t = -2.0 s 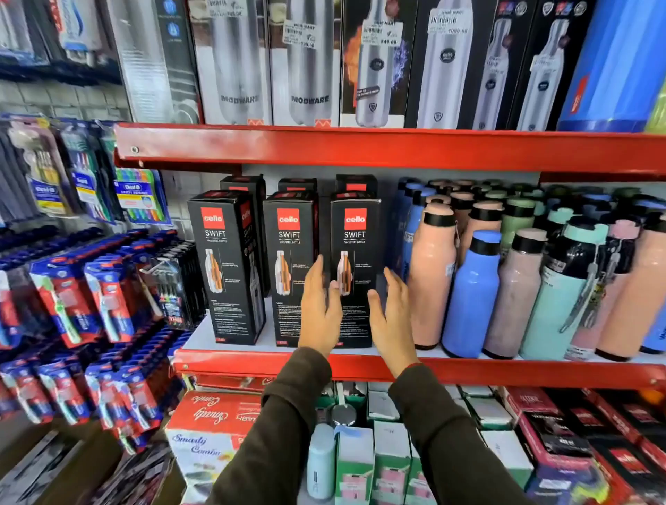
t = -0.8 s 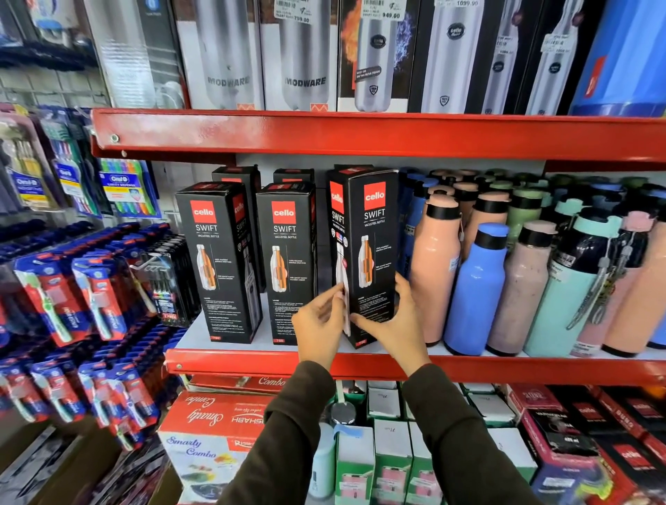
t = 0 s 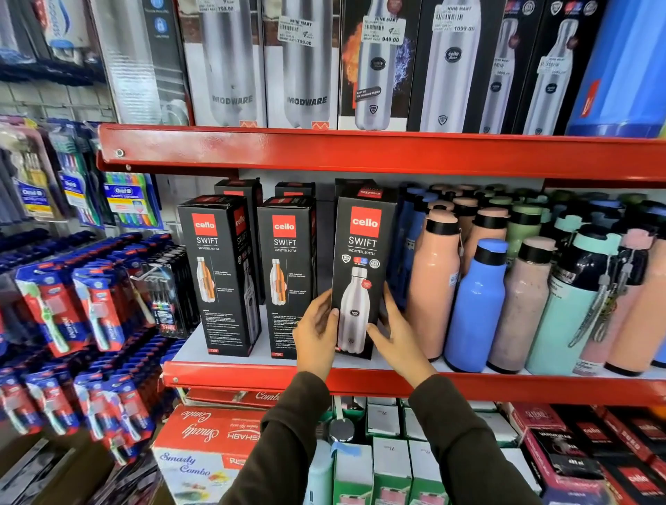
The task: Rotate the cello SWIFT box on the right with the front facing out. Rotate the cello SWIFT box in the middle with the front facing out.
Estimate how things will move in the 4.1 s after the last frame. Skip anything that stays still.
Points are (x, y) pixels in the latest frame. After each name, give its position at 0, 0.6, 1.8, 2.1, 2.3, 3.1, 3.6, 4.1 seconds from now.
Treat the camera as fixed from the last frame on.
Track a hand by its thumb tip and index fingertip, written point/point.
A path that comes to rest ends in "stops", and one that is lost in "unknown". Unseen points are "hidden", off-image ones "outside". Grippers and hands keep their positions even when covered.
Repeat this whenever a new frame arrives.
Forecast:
left hand: (336, 314)/(331, 294) (337, 319)/(331, 300) (270, 316)/(266, 299) (268, 312)/(265, 296) (259, 306)/(267, 296) (253, 315)/(252, 299) (257, 325)/(254, 307) (261, 325)/(258, 308)
right hand: (365, 323)/(378, 278) (369, 328)/(378, 287) (310, 327)/(316, 304) (294, 331)/(312, 301) (270, 334)/(304, 294) (274, 335)/(314, 286) (295, 333)/(306, 295) (299, 331)/(310, 297)

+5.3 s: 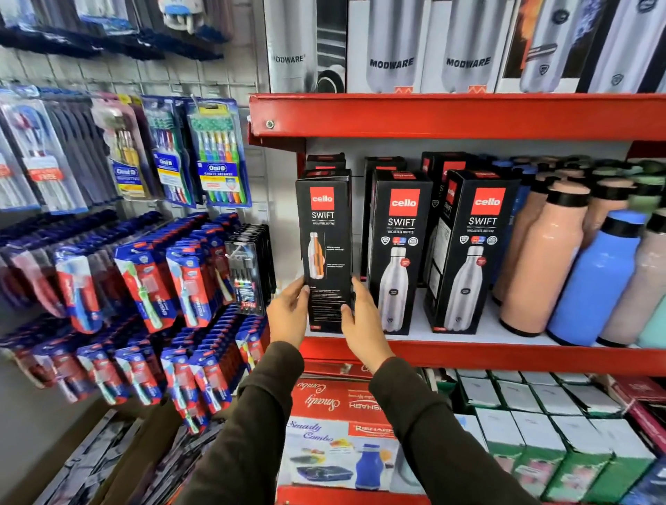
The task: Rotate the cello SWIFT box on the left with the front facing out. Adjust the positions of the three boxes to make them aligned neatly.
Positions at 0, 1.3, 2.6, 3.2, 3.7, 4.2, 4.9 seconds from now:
left hand: (307, 291)/(306, 278) (298, 291)/(293, 272) (299, 302)/(294, 286) (366, 302)/(364, 274) (378, 287)/(371, 278) (380, 298)/(372, 286) (465, 294)/(453, 265)
right hand: (345, 308)/(352, 277) (332, 302)/(342, 264) (337, 307)/(343, 285) (410, 293)/(427, 273) (408, 296)/(414, 283) (413, 305)/(415, 291) (489, 287)/(504, 270)

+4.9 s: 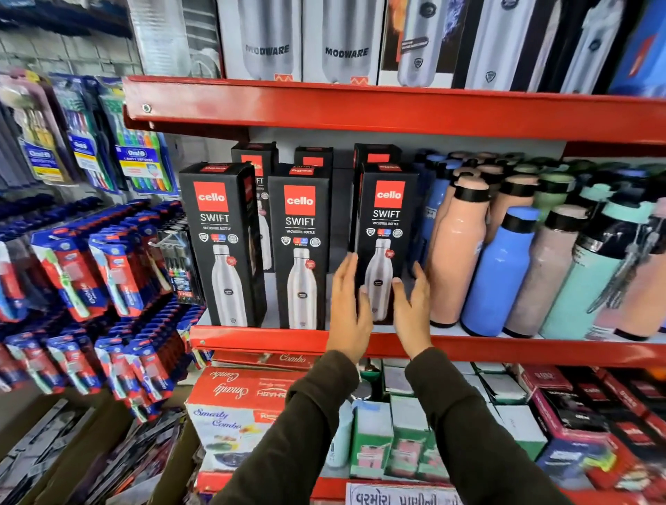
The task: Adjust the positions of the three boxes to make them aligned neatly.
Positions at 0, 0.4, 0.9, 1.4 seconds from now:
left hand: (363, 285)/(355, 257) (358, 280)/(353, 272) (358, 291)/(352, 280) (358, 296)/(351, 283)
right hand: (395, 279)/(414, 263) (394, 288)/(402, 274) (396, 301)/(398, 282) (402, 303)/(402, 288)

